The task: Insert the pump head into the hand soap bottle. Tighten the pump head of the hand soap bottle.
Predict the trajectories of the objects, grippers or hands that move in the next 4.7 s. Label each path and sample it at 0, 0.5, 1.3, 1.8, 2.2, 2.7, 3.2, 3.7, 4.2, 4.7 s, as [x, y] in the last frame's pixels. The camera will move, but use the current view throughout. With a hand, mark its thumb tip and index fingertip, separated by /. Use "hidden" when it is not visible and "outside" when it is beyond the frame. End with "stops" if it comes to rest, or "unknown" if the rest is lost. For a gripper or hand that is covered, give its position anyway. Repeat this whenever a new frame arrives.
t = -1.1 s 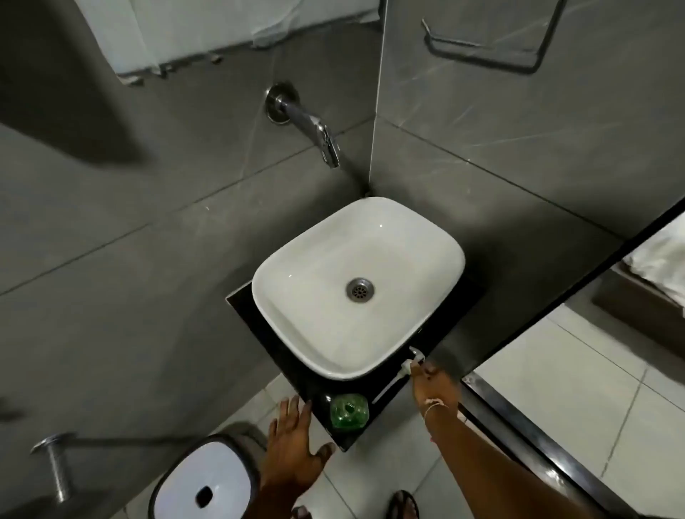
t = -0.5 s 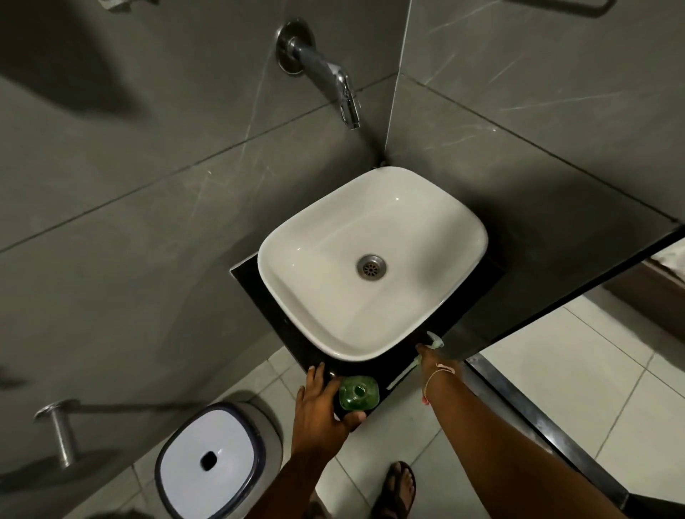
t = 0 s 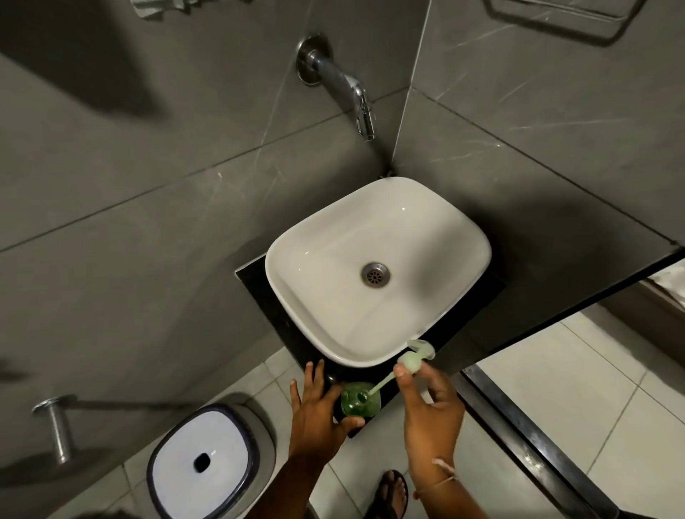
white soap pump head: [412, 358] [358, 391] [358, 395] [358, 394] [361, 397] stops
left hand: [366, 418]/[348, 382] [362, 415]/[347, 382] [361, 416]/[346, 381] [366, 416]/[347, 382] [366, 413]/[348, 379] [358, 414]/[347, 378] [352, 413]/[346, 379] [354, 415]/[346, 378] [356, 413]/[346, 380] [362, 414]/[347, 379]
right hand: [396, 369]/[406, 360] [353, 404]/[364, 380] [355, 399]/[364, 381] [355, 402]/[361, 384] [352, 404]/[363, 391] [343, 403]/[366, 394] [335, 399]/[364, 390] [338, 403]/[367, 390] [346, 403]/[359, 378] [353, 405]/[359, 379]

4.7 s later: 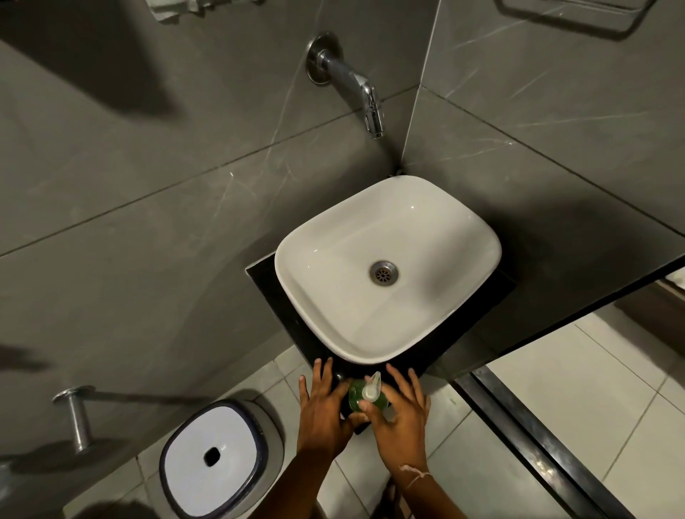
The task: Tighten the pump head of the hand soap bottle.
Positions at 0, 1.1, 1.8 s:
right hand: [360, 400]/[366, 375] [358, 399]/[368, 382] [370, 392]/[363, 372]

